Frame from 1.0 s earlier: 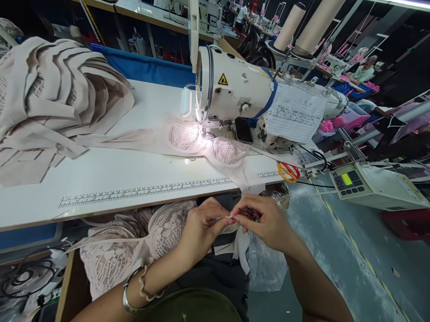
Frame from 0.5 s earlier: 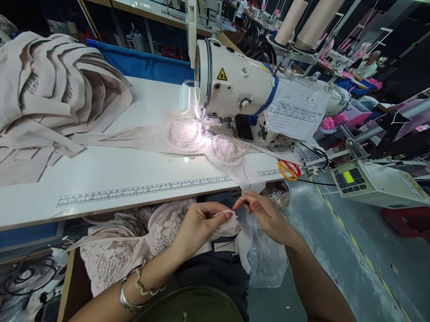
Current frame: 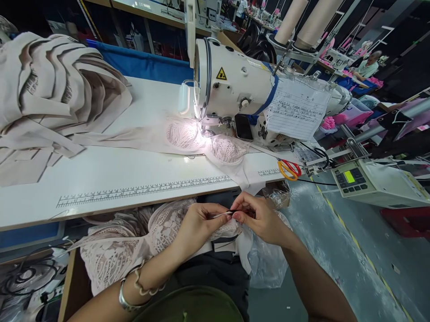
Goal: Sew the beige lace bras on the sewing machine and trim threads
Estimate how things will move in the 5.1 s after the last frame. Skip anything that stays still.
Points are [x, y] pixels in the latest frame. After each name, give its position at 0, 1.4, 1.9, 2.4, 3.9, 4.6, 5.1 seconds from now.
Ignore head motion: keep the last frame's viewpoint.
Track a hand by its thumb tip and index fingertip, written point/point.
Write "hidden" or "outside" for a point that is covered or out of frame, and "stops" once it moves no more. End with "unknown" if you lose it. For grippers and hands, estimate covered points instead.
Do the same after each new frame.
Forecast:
black thread snips: [241, 212] [240, 240] [222, 229] [210, 222] [214, 206] [213, 201] [217, 204]
beige lace bra: [227, 233] [218, 229] [186, 241] [160, 250] [173, 247] stops
left hand: [235, 215]/[234, 221] [222, 199]/[222, 204] unknown
right hand: [231, 213]/[235, 214] [231, 245]/[250, 250] unknown

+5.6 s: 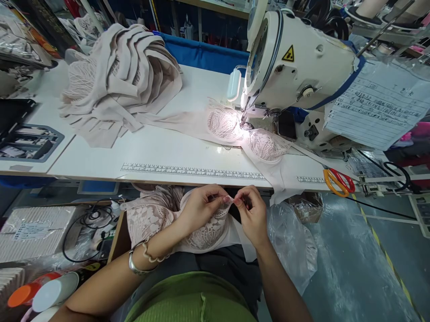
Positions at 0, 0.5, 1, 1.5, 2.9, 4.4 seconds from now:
black thread snips: [247, 203] [251, 196] [253, 196] [247, 208] [259, 139] [254, 138]
beige lace bra: [203, 230] [203, 230] [204, 230] [204, 231] [207, 189] [207, 189]
left hand: [231, 197]/[228, 204] [231, 197]/[227, 205] [233, 196]/[231, 203] [231, 195]/[230, 202] [229, 139]/[232, 144] [241, 149]/[237, 139]
right hand: [234, 194]/[236, 201] [236, 195]/[238, 198] [240, 194]/[240, 198] [232, 205]/[235, 215] [261, 139]/[255, 134] [258, 140]/[249, 138]

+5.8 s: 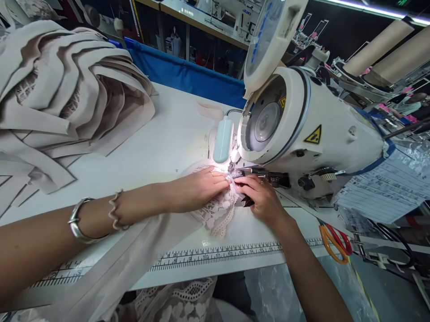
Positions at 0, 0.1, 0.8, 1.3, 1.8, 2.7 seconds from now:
beige lace bra: [215, 197] [215, 197] [213, 191] [212, 185] [210, 179] [202, 166]
left hand: [223, 189]/[231, 195] [222, 189]/[230, 194] [218, 187]/[226, 196] [219, 185]/[223, 191] [216, 185]/[221, 191] [220, 195]/[223, 200]
right hand: [252, 190]/[237, 194] [251, 190]/[236, 194] [241, 191]/[229, 194] [241, 190]/[229, 193] [241, 190]/[231, 192] [237, 193]/[234, 199]

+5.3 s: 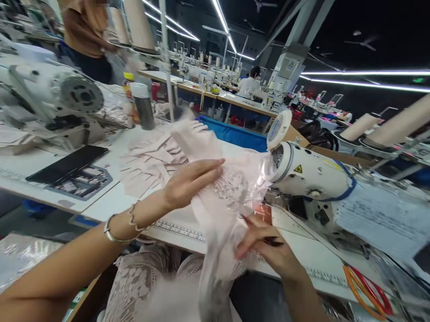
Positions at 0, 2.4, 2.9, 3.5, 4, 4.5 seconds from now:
black thread snips: [272, 241] [232, 234] [234, 236] [260, 233] [261, 211] [262, 209]
beige lace bra: [225, 206] [230, 236] [222, 230] [247, 241] [250, 227] [252, 230]
right hand: [247, 236]/[239, 253] [223, 230]/[232, 246] [224, 229]/[234, 246] [255, 236]/[266, 248] [259, 210]/[257, 208] [259, 208]/[259, 213]

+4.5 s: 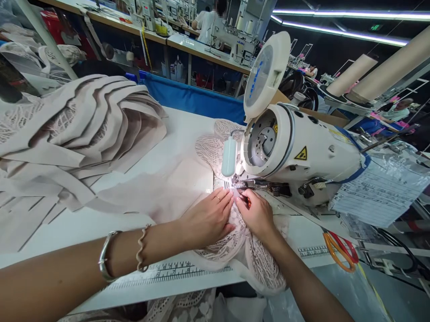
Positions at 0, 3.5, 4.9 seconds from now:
black thread snips: [244, 199] [245, 210] [254, 219]
beige lace bra: [235, 228] [235, 213] [236, 207]
left hand: [235, 225]/[232, 199] [232, 208]/[231, 206] [235, 215]/[232, 204]
right hand: [240, 198]/[241, 203] [253, 210]/[234, 194] [263, 211]/[239, 203]

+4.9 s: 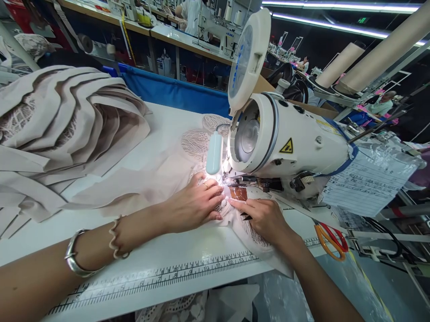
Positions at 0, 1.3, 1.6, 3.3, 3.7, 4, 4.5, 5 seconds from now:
black thread snips: [246, 216] [250, 213] [222, 248] [225, 315] outside outside outside outside
beige lace bra: [202, 140] hidden [166, 124] outside hidden hidden hidden hidden
beige lace bra: [227, 206] [224, 191] [228, 195] stops
right hand: [254, 208]/[231, 201] [251, 203]/[242, 200] [206, 240]/[199, 252] [201, 318]/outside outside outside outside outside

